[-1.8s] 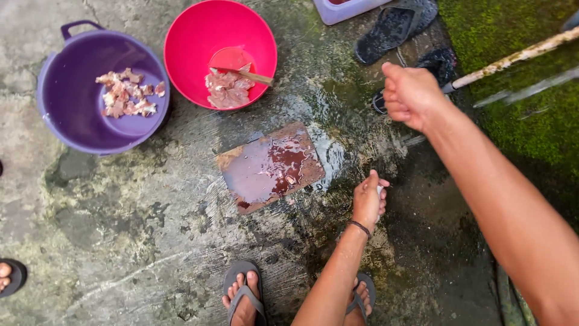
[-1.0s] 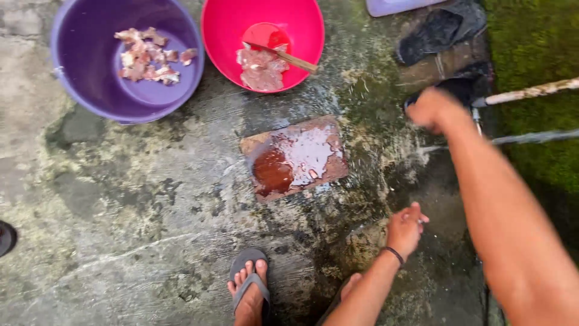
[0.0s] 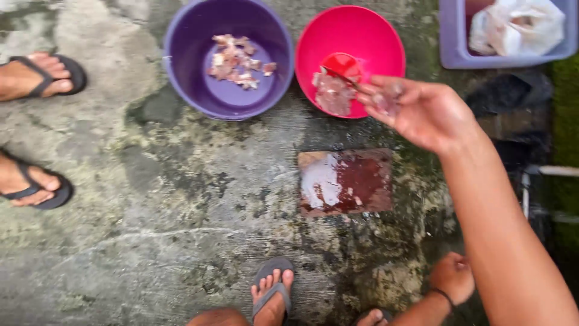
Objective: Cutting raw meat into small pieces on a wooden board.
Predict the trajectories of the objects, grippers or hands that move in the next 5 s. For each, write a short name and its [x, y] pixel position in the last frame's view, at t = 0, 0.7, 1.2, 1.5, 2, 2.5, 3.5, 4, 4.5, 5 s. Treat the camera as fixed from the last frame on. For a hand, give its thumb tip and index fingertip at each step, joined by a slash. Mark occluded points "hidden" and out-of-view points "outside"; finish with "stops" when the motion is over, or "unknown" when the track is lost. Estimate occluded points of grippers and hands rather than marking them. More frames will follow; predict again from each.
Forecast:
white fatty slab of meat: hidden [468, 241] [553, 236] [546, 222] [538, 203] [531, 185] outside outside [450, 229] [308, 186]
handful of small pink meat pieces: [386, 101] [261, 97] hidden hidden hidden hidden hidden hidden hidden hidden
left hand: [476, 261]/[468, 267] [468, 241]/[464, 224] [568, 198]/[549, 214] outside outside/[577, 188] [551, 172]/[531, 192] outside/[568, 223] outside [459, 238]/[453, 222] [316, 189]/[306, 185]
right hand: [398, 95]/[368, 78] [491, 144]/[472, 143] outside outside outside [555, 209]/[535, 204] outside unknown

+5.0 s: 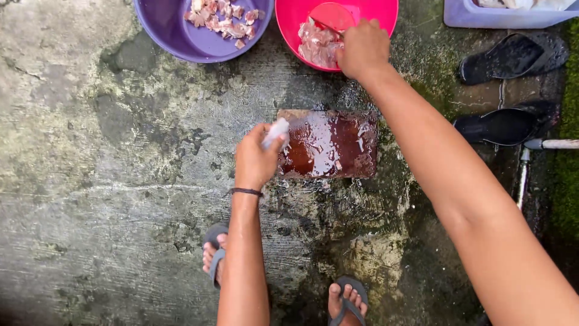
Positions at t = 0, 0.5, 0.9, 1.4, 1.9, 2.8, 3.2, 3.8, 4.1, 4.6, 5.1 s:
wooden-handled knife: [335, 31] [361, 107] [318, 190] [313, 183] [344, 178] [373, 196] [339, 176] [326, 167] [339, 188] [335, 180] [337, 185]
white fatty slab of meat: [276, 134] [235, 170] [254, 182] [261, 187] [274, 186] [327, 158] [324, 157] [321, 153] [321, 156] stops
left hand: [283, 138]/[274, 134] [236, 167]/[236, 165] [247, 179]/[251, 176] [254, 181]/[258, 176] [269, 180]/[273, 180] [330, 182]/[328, 170] [326, 164]/[322, 153] [321, 166]/[318, 156] [320, 163]/[318, 154] stops
right hand: [336, 57]/[352, 45] [369, 135]/[364, 137] [323, 212]/[320, 210] [329, 205]/[322, 206] [338, 203]/[328, 202] [373, 225]/[367, 217] [351, 207]/[348, 182] [339, 197]/[334, 173] [352, 216]/[345, 192] [347, 207]/[341, 185] [348, 210]/[343, 188]

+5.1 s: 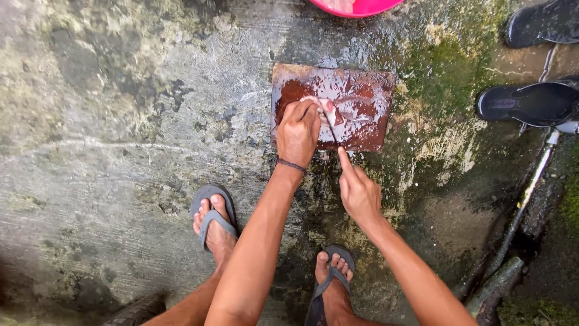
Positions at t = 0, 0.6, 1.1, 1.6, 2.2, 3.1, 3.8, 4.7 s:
wooden-handled knife: [336, 140] [355, 160] [336, 139] [328, 124] [332, 127] [379, 160] [374, 155] [355, 144]
small cut strip pieces of fatty meat: hidden [332, 110] [332, 110] [332, 110] [332, 110] [360, 114] stops
left hand: [317, 113]/[315, 105] [318, 117]/[318, 108] [317, 119]/[317, 109] [316, 117]/[317, 109] [318, 119]/[318, 109] [335, 117]/[341, 101] [346, 116]/[341, 105] [343, 117]/[342, 112]
right hand: [344, 170]/[342, 146] [370, 195]/[367, 169] [346, 172]/[343, 145] [337, 159]/[335, 130] [340, 159]/[338, 132] [380, 199]/[386, 174] [379, 191]/[383, 165] [361, 178]/[362, 151]

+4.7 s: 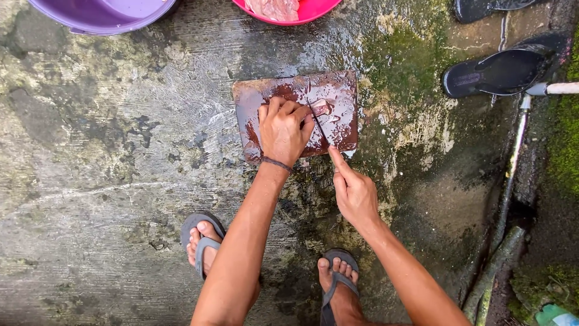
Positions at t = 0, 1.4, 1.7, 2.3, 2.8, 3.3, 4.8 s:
wooden-handled knife: [326, 139] [336, 160] [324, 142] [310, 124] [340, 165] [351, 154] [356, 143]
white fatty slab of meat: hidden hidden hidden hidden hidden [275, 126] [290, 138]
small cut strip pieces of fatty meat: [319, 108] [318, 110] [317, 108] [316, 121] [316, 121] [316, 121] hidden
right hand: [339, 172]/[334, 146] [353, 193]/[347, 168] [339, 172]/[333, 147] [324, 155]/[318, 129] [354, 197]/[350, 172] [360, 190]/[361, 163] [363, 171]/[376, 146]

